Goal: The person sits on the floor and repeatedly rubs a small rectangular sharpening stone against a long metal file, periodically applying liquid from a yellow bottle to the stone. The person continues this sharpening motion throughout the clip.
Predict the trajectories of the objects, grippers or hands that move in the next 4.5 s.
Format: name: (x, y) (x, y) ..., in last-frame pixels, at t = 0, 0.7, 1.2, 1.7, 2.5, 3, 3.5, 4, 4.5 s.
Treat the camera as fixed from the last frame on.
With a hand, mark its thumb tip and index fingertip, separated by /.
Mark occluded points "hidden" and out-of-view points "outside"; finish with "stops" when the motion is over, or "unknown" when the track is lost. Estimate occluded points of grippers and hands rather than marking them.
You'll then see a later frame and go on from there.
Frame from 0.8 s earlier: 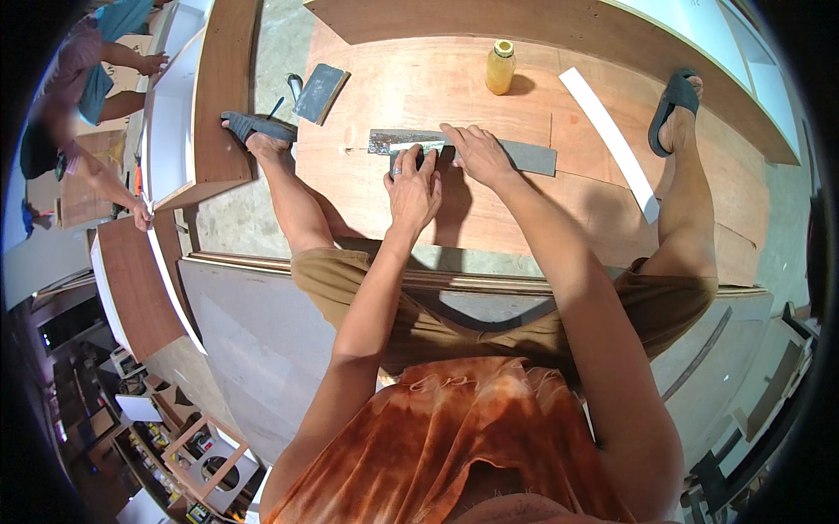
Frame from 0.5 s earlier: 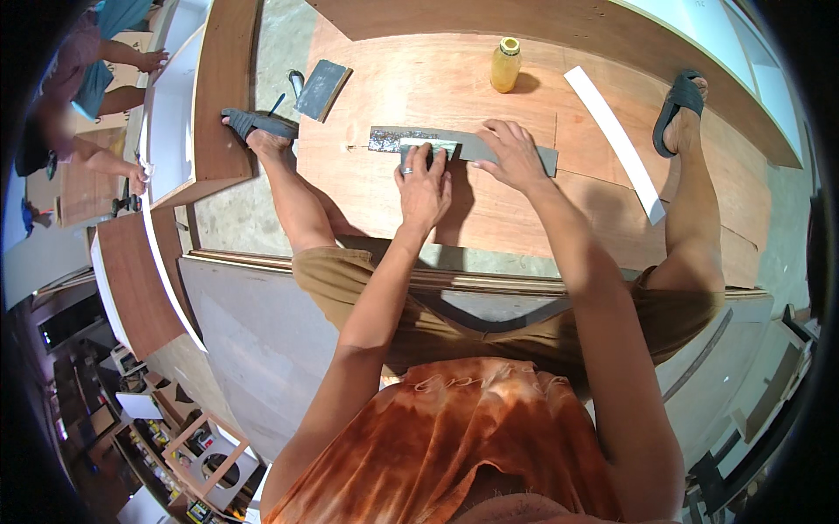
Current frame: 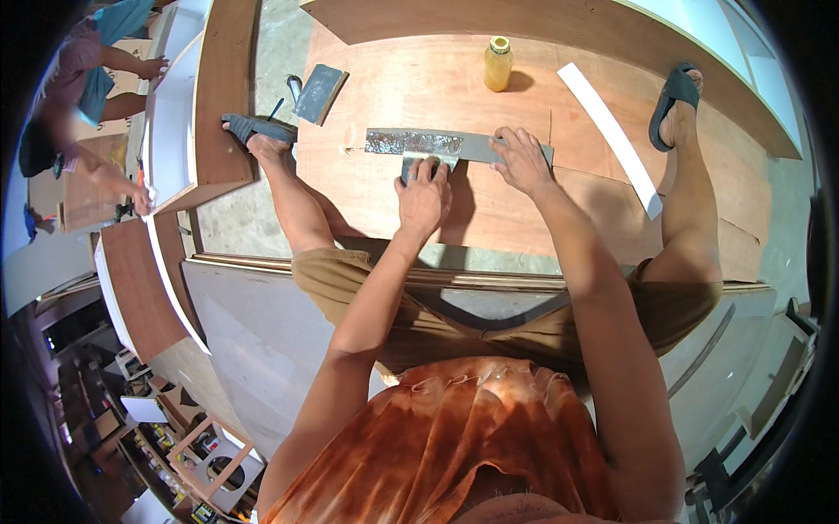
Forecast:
dark glue-smeared rectangular spreader: (429, 166) (435, 157) (410, 150) (449, 154) (454, 169) (416, 185) (394, 181) (404, 182) (424, 168)
bottle of yellow liquid: (498, 64) (498, 64) (498, 64) (498, 64) (498, 64) (498, 64) (498, 64) (492, 63) (451, 119)
left hand: (445, 184)/(442, 162) (456, 177)/(449, 152) (435, 166)/(431, 147) (470, 173)/(468, 149) (474, 181)/(473, 163) (437, 198)/(435, 173) (353, 189)/(379, 164) (371, 185)/(391, 163) (395, 169)/(411, 148)
right hand: (494, 167)/(489, 143) (492, 166)/(487, 143) (492, 165)/(488, 143) (494, 164)/(493, 128) (495, 165)/(493, 128) (490, 165)/(487, 128) (477, 143)/(494, 99) (481, 68)/(501, 45) (481, 131)/(473, 92)

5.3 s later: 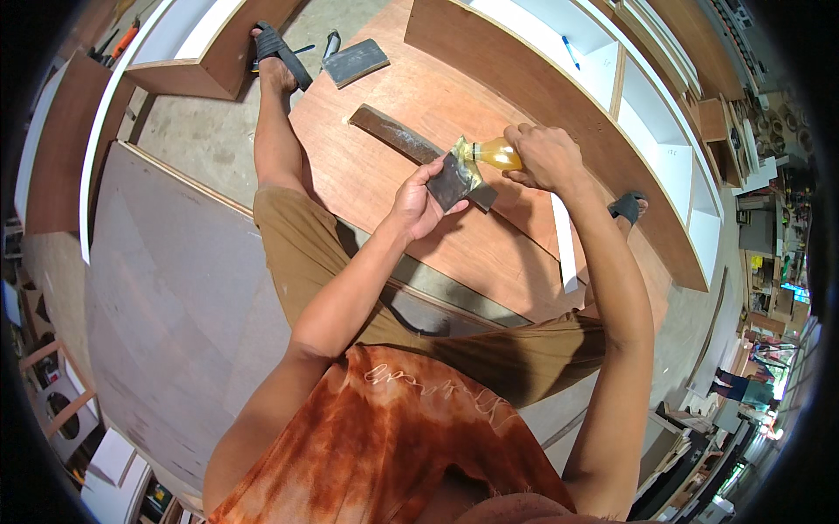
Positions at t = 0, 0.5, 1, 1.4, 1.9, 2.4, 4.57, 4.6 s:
dark glue-smeared rectangular spreader: (455, 176) (457, 174) (457, 174) (452, 169) (414, 149) (407, 166) (424, 166) (423, 164)
bottle of yellow liquid: (502, 153) (506, 154) (508, 156) (505, 153) (517, 132) (513, 132) stops
left hand: (436, 160)/(456, 152) (441, 159)/(461, 152) (443, 158)/(463, 151) (447, 160)/(461, 148) (388, 137)/(413, 126) (376, 153)/(401, 144) (429, 192)/(435, 173) (430, 189)/(436, 171)
right hand: (510, 172)/(521, 143) (515, 169)/(524, 144) (517, 171)/(524, 145) (505, 175)/(519, 151) (500, 129)/(524, 121) (498, 132)/(523, 128) (474, 190)/(477, 192) (474, 190)/(476, 193)

